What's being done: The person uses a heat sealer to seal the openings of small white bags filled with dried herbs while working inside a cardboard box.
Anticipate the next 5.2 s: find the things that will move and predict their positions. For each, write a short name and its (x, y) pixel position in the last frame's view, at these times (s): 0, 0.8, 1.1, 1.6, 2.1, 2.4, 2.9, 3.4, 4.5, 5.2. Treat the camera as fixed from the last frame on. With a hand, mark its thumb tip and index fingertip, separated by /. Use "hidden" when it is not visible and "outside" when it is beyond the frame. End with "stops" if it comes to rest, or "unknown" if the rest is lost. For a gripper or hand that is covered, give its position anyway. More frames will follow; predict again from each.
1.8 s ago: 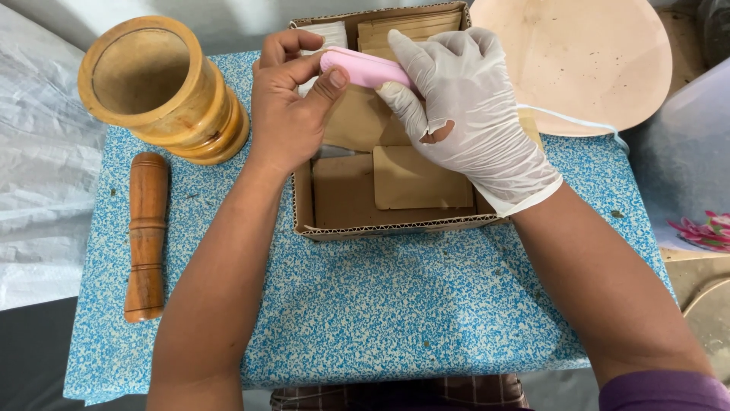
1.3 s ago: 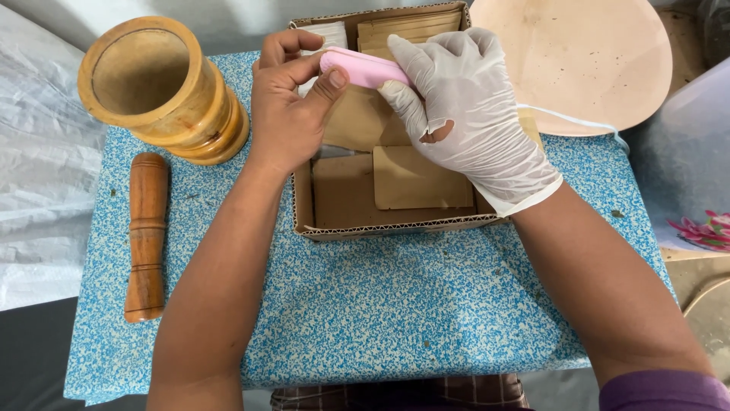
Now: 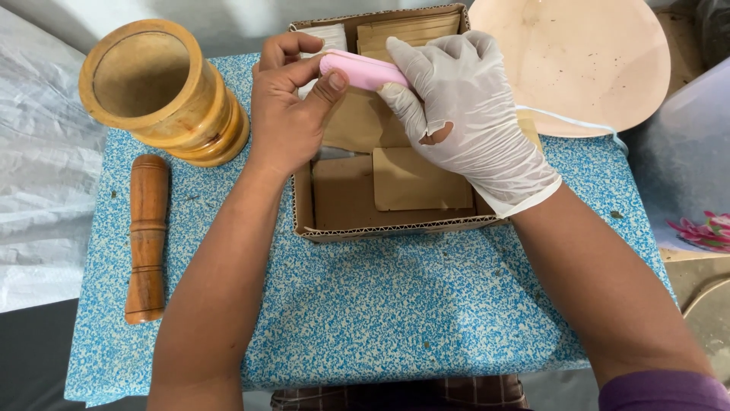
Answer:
left hand: (345, 74)/(348, 71) (346, 74)/(347, 70) (346, 74)/(347, 70) (346, 74)/(347, 69) (346, 73)/(347, 69) (346, 73)/(349, 69) (346, 73)/(347, 71) (348, 74)/(348, 69) (346, 72)/(347, 71) (347, 73)/(348, 50)
right hand: (383, 84)/(394, 43) (384, 83)/(393, 45) (383, 85)/(395, 46) (383, 85)/(394, 45) (384, 86)/(395, 46) (385, 86)/(394, 46) (383, 87)/(394, 46) (384, 87)/(393, 45) (383, 85)/(394, 46) (387, 79)/(412, 82)

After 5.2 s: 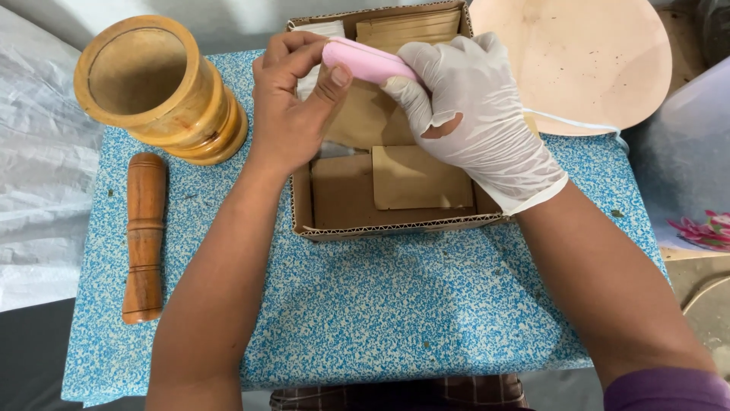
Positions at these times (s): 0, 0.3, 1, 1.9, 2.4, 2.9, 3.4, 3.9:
pink heat sealer: (388, 67) (387, 71) (416, 43) (452, 60) (432, 62) (408, 57) (445, 45) (455, 20)
brown paper pouch: (358, 113) (355, 119) (345, 110) (358, 92) (357, 111) (344, 107) (354, 94) (357, 96)
left hand: (347, 69)/(348, 47) (360, 102)/(330, 16) (360, 84)/(334, 15) (404, 141)/(409, 70) (401, 111)/(386, 62) (372, 89)/(358, 70) (380, 89)/(362, 27) (391, 117)/(378, 43)
right hand: (387, 76)/(413, 79) (386, 82)/(410, 71) (414, 72)/(446, 47) (453, 96)/(470, 67) (425, 93)/(460, 69) (396, 87)/(414, 36) (402, 77)/(440, 60) (436, 57)/(472, 36)

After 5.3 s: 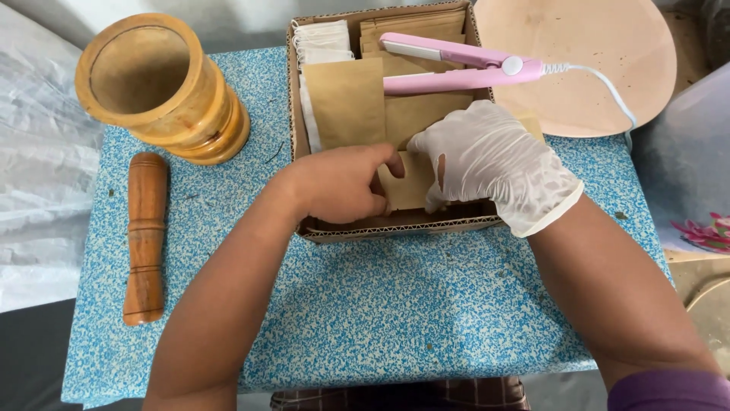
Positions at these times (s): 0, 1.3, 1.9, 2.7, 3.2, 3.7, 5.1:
brown paper pouch: (344, 104) (355, 102) (336, 72) (395, 71) (419, 124) stops
brown paper pouch: (413, 180) (400, 130) (395, 127) (395, 127) hidden hidden hidden
left hand: (382, 207)/(396, 177) (332, 119)/(330, 72) (302, 67)/(301, 50) (399, 102)/(362, 33) (392, 113)/(390, 67) (372, 132)/(373, 97) (373, 133)/(368, 95)
right hand: (432, 213)/(432, 167) (432, 113)/(391, 88) (428, 118)/(388, 82) (408, 76)/(401, 52) (441, 95)/(444, 75) (454, 101)/(435, 101) (432, 112)/(420, 87)

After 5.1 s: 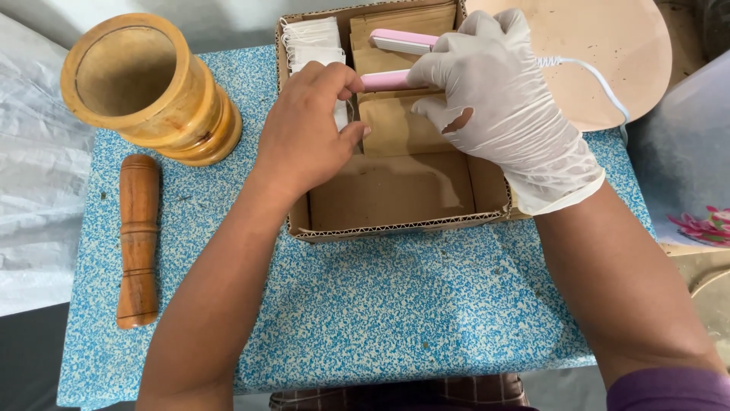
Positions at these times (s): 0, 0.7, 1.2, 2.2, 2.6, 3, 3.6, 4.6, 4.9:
brown paper pouch: (405, 123) (416, 134) stops
small white herb bag: (330, 129) (330, 129) (330, 129) (337, 128) (335, 100) (370, 110) (397, 129) (398, 133) (394, 128)
left hand: (363, 130)/(357, 92) (316, 118)/(319, 112) (321, 139)/(306, 137) (317, 135)/(325, 134) (326, 114)/(324, 103) (368, 126)/(362, 92) (384, 136)/(366, 88) (377, 123)/(370, 121) (378, 124)/(366, 123)
right hand: (422, 108)/(410, 83) (407, 117)/(401, 111) (398, 131)/(387, 129) (394, 134)/(380, 131) (399, 127)/(373, 86) (406, 117)/(360, 67) (428, 108)/(402, 97) (414, 103)/(396, 82) (464, 79)/(417, 61)

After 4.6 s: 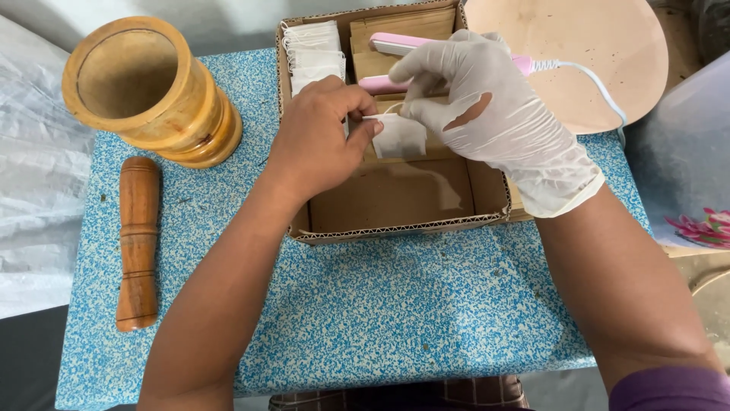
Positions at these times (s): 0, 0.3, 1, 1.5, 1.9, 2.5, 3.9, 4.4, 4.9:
pink heat sealer: (405, 55) (405, 55) (405, 55) (424, 64) (399, 36) (396, 77) (389, 75) stops
small white herb bag: (397, 135) (393, 130) (383, 126) (381, 119) (379, 111) (377, 112) (377, 112) (364, 113) (364, 113)
left hand: (377, 125)/(369, 123) (378, 126)/(366, 125) (367, 126)/(362, 100) (364, 117)/(350, 87) (362, 109)/(329, 74) (360, 99)/(312, 69) (374, 96)/(341, 50) (355, 78)/(347, 66) (356, 78)/(347, 65)
right hand: (413, 106)/(395, 85) (462, 81)/(416, 64) (423, 96)/(388, 57) (451, 87)/(443, 62) (416, 59)/(408, 2) (413, 84)/(415, 59) (408, 80)/(411, 62) (400, 85)/(399, 39) (385, 88)/(405, 63)

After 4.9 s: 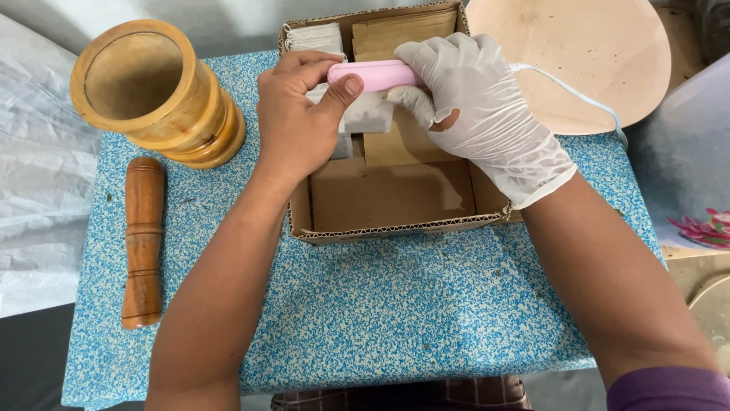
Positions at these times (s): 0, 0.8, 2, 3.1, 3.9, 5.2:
small white herb bag: (366, 113) (367, 96) (369, 103) stops
left hand: (359, 78)/(350, 66) (380, 91)/(362, 79) (358, 78)/(341, 50) (349, 72)/(352, 70) stops
right hand: (387, 88)/(406, 63) (401, 78)/(431, 79) (399, 82)/(432, 85) stops

